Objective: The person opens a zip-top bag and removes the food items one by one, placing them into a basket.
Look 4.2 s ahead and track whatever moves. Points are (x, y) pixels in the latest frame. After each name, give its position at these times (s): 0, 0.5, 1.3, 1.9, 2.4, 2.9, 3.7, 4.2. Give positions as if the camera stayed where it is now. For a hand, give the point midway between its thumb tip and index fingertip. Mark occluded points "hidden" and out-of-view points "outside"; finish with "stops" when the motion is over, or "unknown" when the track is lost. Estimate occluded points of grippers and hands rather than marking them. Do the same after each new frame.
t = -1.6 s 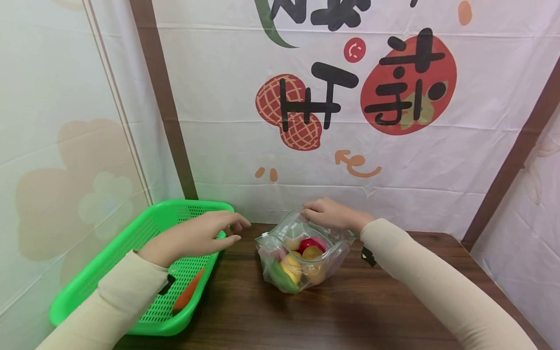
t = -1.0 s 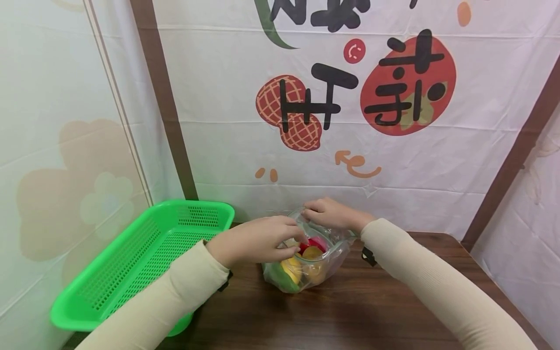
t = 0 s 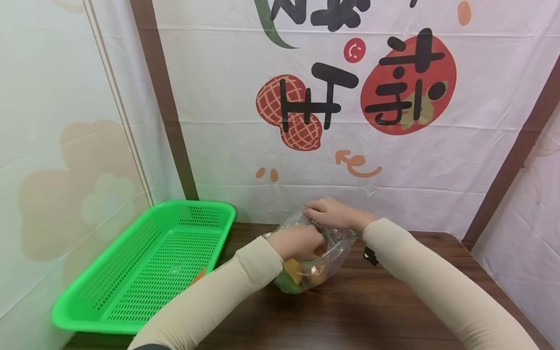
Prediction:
brown potato: (316, 270) (316, 270) (323, 267) (317, 262) (315, 246) (309, 239) (276, 225) (246, 225)
left hand: (306, 254) (307, 259) (309, 258) (305, 265) (307, 249) (304, 239) (272, 227) (241, 227)

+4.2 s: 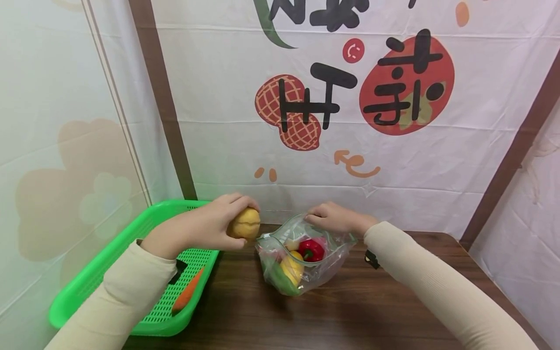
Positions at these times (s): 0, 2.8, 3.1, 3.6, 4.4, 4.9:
brown potato: (245, 225) (162, 302) (163, 297) stops
left hand: (240, 227) (169, 287) (172, 277) (188, 249) (233, 235) (268, 238)

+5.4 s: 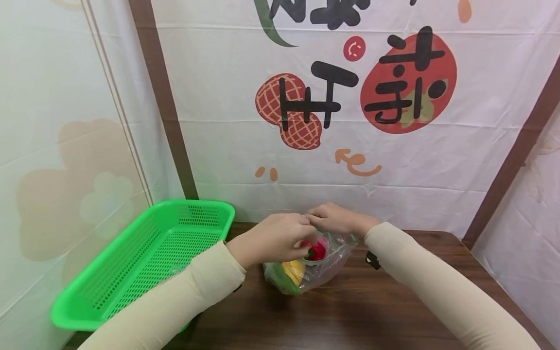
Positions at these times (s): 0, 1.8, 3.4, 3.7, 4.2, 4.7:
green cucumber: (283, 280) hidden (307, 231) (295, 212) (261, 196) (215, 203)

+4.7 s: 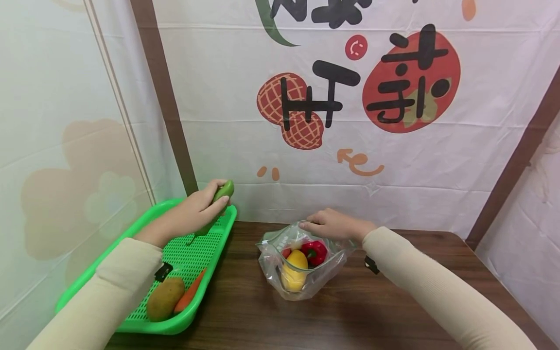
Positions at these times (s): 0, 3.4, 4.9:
green cucumber: (216, 202) (136, 283) hidden
left hand: (219, 192) (147, 254) (259, 237)

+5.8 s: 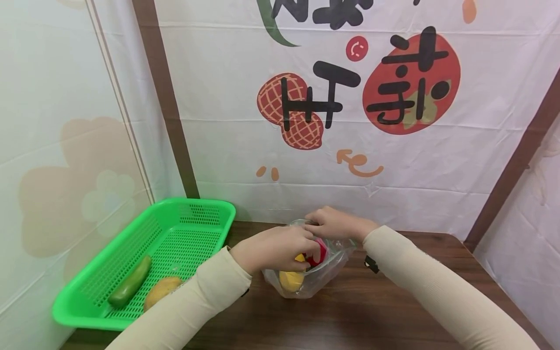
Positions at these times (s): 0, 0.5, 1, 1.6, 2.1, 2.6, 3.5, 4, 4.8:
yellow mango: (292, 275) (292, 275) (292, 275) (293, 285) (298, 283) (304, 281) (312, 261) (304, 248) (274, 236)
left hand: (297, 263) (297, 268) (289, 267) (289, 266) (293, 267) (296, 269) (305, 262) (298, 248) (269, 237)

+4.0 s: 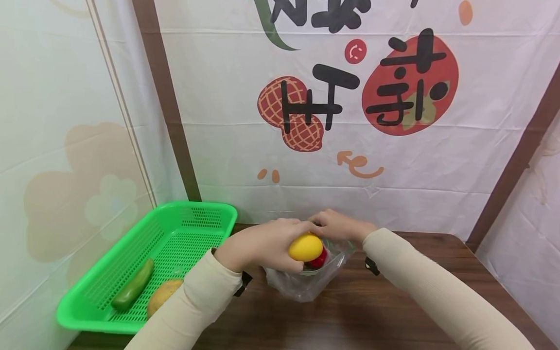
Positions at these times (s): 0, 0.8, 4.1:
yellow mango: (304, 248) (275, 236) (145, 289)
left hand: (299, 249) (271, 238) unknown

